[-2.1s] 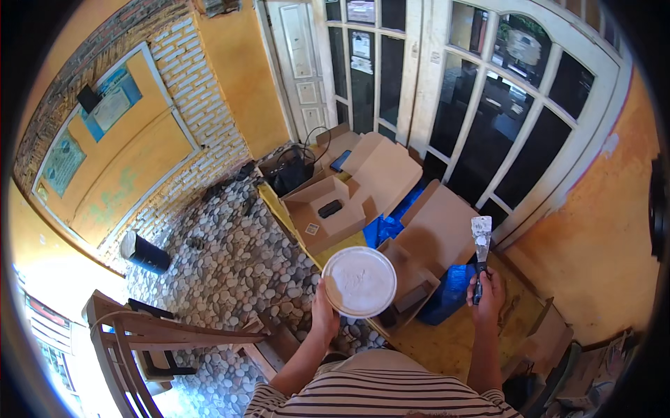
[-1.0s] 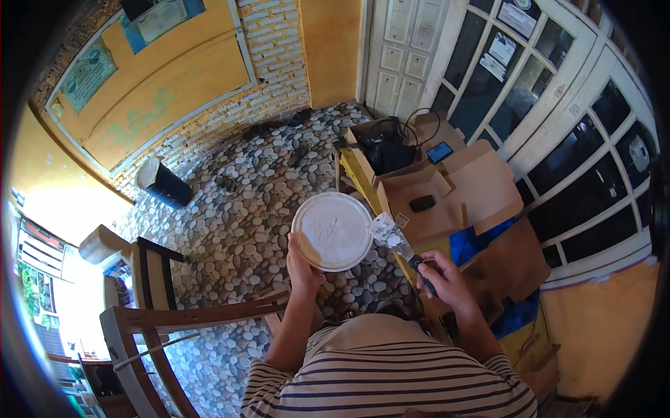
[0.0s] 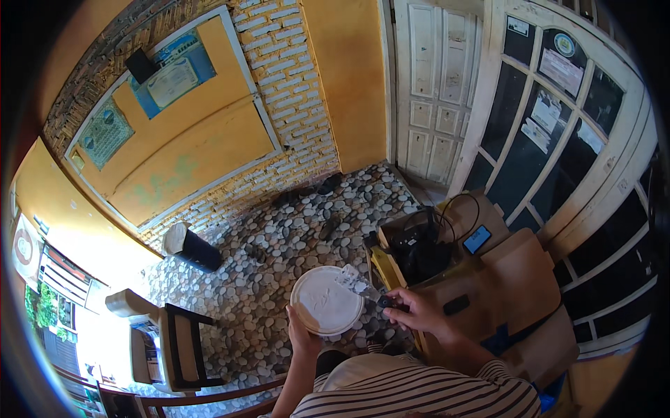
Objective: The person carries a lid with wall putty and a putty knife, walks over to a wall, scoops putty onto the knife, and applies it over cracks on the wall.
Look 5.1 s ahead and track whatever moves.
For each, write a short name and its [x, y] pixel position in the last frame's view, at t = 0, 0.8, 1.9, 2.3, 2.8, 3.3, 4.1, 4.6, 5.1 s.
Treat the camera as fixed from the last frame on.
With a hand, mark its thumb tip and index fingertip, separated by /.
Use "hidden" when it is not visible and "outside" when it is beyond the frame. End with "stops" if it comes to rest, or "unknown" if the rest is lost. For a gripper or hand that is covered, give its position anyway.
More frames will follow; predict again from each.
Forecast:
round white plastic lid: [327, 301] [294, 225] [246, 230] [254, 213] [267, 205] [254, 215] [211, 252] [187, 290] [178, 319]
putty knife with black handle: [368, 292] [318, 216] [251, 195] [265, 182] [281, 179] [265, 187] [208, 222] [176, 264] [161, 294]
left hand: [288, 307]/[304, 297] [263, 228]/[279, 224] [220, 238]/[231, 235] [229, 217]/[240, 214] [241, 206]/[253, 206] [229, 228]/[240, 225] [197, 273]/[204, 265] [179, 313]/[184, 305] [177, 342]/[178, 334]
right hand: [386, 311]/[385, 299] [325, 227]/[330, 221] [260, 197]/[263, 197] [272, 187]/[274, 185] [290, 183]/[291, 181] [277, 187]/[275, 185] [221, 217]/[216, 214] [183, 258]/[181, 256] [167, 286]/[165, 286]

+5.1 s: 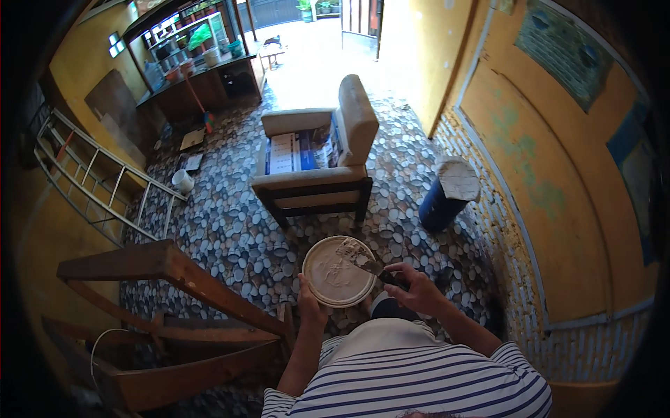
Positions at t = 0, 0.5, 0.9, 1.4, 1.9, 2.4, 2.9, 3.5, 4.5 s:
round white plastic lid: [339, 272] [325, 215] [315, 176] [283, 142] [213, 153] [183, 175] [164, 155] [166, 148] [150, 153]
putty knife with black handle: [373, 266] [347, 187] [337, 159] [293, 135] [216, 140] [181, 154] [168, 136] [169, 130] [152, 136]
right hand: [387, 289]/[389, 273] [367, 202]/[365, 190] [354, 171]/[353, 161] [304, 144]/[306, 138] [226, 141]/[228, 137] [188, 152]/[188, 151] [174, 134]/[174, 134] [175, 126]/[176, 126] [159, 130]/[158, 131]

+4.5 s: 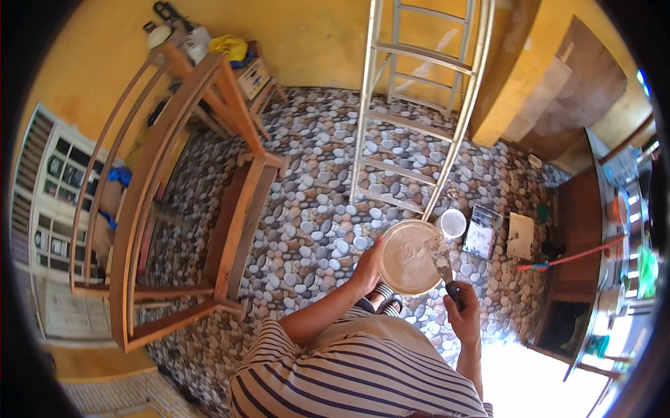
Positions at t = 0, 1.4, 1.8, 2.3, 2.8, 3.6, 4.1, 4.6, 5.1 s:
round white plastic lid: [411, 257] [270, 124] [273, 73] [266, 60] [259, 50] [238, 53] [224, 60] [210, 59] [211, 66]
putty knife with black handle: [445, 271] [283, 118] [293, 72] [282, 53] [275, 42] [251, 42] [238, 48] [225, 51] [225, 58]
wooden bench frame: [183, 209] [183, 209] [183, 209] [183, 209] [183, 209] [219, 171] [216, 165] [211, 157] [201, 150]
left hand: [377, 237]/[396, 239] [243, 130]/[256, 127] [249, 78]/[260, 76] [248, 69]/[256, 68] [243, 59]/[250, 58] [236, 84]/[233, 94] [238, 91]/[235, 97] stops
right hand: [445, 297]/[453, 287] [293, 118]/[302, 118] [293, 53]/[300, 63] [282, 44]/[279, 52] [271, 37]/[270, 43] [245, 39]/[248, 44] [232, 44]/[234, 50] [221, 46]/[221, 52] [222, 53]/[223, 58]

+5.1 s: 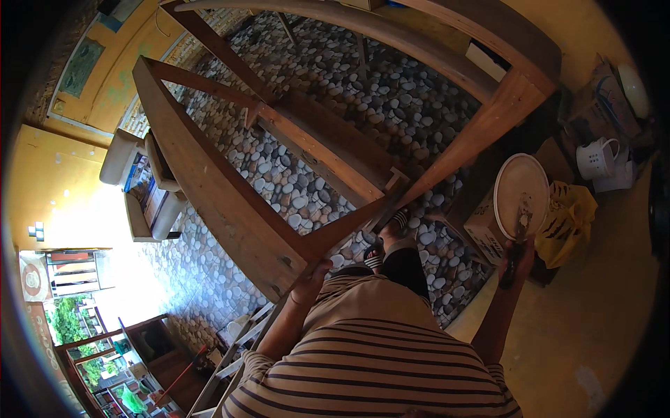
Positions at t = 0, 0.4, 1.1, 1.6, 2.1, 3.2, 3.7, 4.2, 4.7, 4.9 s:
round white plastic lid: [521, 196] [510, 185] [491, 166] [507, 200] [542, 230] [544, 335] [527, 334] [518, 330] [526, 337] [528, 333]
putty knife with black handle: [520, 234] [511, 220] [495, 205] [504, 237] [534, 270] [529, 355] [514, 352] [505, 347] [511, 353] [512, 349]
wooden bench frame: [309, 152] [302, 145] [270, 117] [274, 103] [277, 106] [331, 131] stops
low wooden table loaded with box and yellow bag: [492, 219] [492, 219] [492, 219] [492, 219] [492, 219] [528, 213] [511, 217] [502, 214] [490, 212] [477, 212]
left hand: [326, 261]/[323, 259] [295, 241]/[286, 234] [217, 172]/[216, 167] [208, 157]/[199, 152] [215, 166]/[206, 164] [430, 208]/[439, 217] [431, 192]/[433, 199] [446, 191]/[449, 200] [435, 190]/[441, 201] [418, 187]/[426, 200]
right hand: [534, 233]/[524, 227] [524, 220]/[514, 215] [517, 202]/[500, 201] [524, 236]/[511, 230] [551, 271]/[541, 263] [536, 361]/[534, 351] [522, 356]/[518, 347] [514, 352]/[510, 343] [517, 358]/[515, 347] [519, 354]/[516, 344]

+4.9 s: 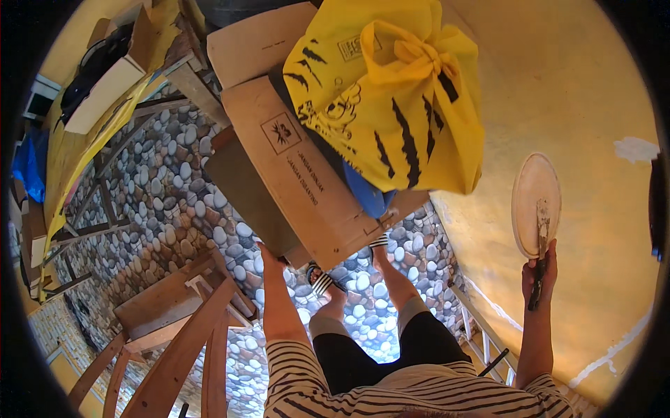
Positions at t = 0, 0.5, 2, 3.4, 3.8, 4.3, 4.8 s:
round white plastic lid: [536, 206] [516, 196] [550, 251] [496, 145] [522, 91] outside outside
putty knife with black handle: [541, 248] [527, 241] [539, 295] [515, 190] [560, 135] [590, 31] hidden
low wooden table loaded with box and yellow bag: [314, 178] [283, 238] [232, 218] stops
left hand: [256, 237]/[277, 226] [233, 292]/[247, 283] [431, 274]/[427, 254] [446, 153]/[466, 131] [498, 83]/[503, 70] outside unknown
right hand: [554, 241]/[540, 238] [544, 228]/[528, 229] [558, 288]/[542, 286] [528, 164]/[508, 164] [573, 125]/[552, 125] [604, 60]/[598, 48] unknown

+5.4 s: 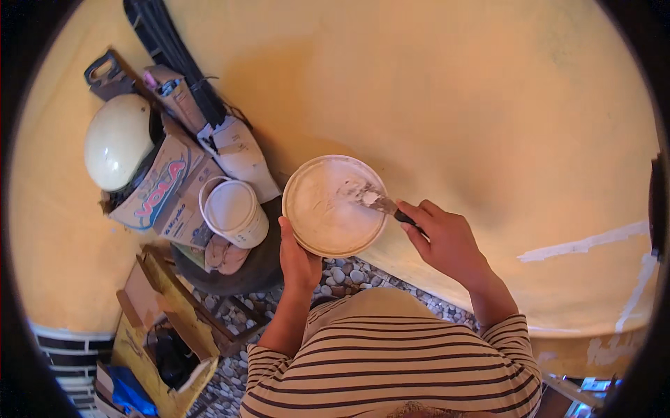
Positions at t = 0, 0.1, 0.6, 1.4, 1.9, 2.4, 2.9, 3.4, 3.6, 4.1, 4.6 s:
round white plastic lid: [334, 206] [327, 199] [318, 187] [334, 204] [338, 209] [343, 214] [350, 220] [352, 223] [351, 224] [350, 225] hidden
putty knife with black handle: [384, 205] [375, 203] [359, 198] hidden hidden hidden hidden hidden hidden hidden hidden
left hand: [280, 219]/[303, 203] [273, 210]/[297, 195] [267, 182]/[296, 173] [284, 189]/[312, 185] [287, 192]/[314, 193] [297, 193]/[324, 195] [304, 195]/[331, 199] [311, 197]/[335, 202] [310, 199]/[335, 203] [305, 201]/[330, 206] unknown
right hand: [409, 228]/[405, 206] [404, 225]/[400, 201] [379, 221]/[378, 199] unknown

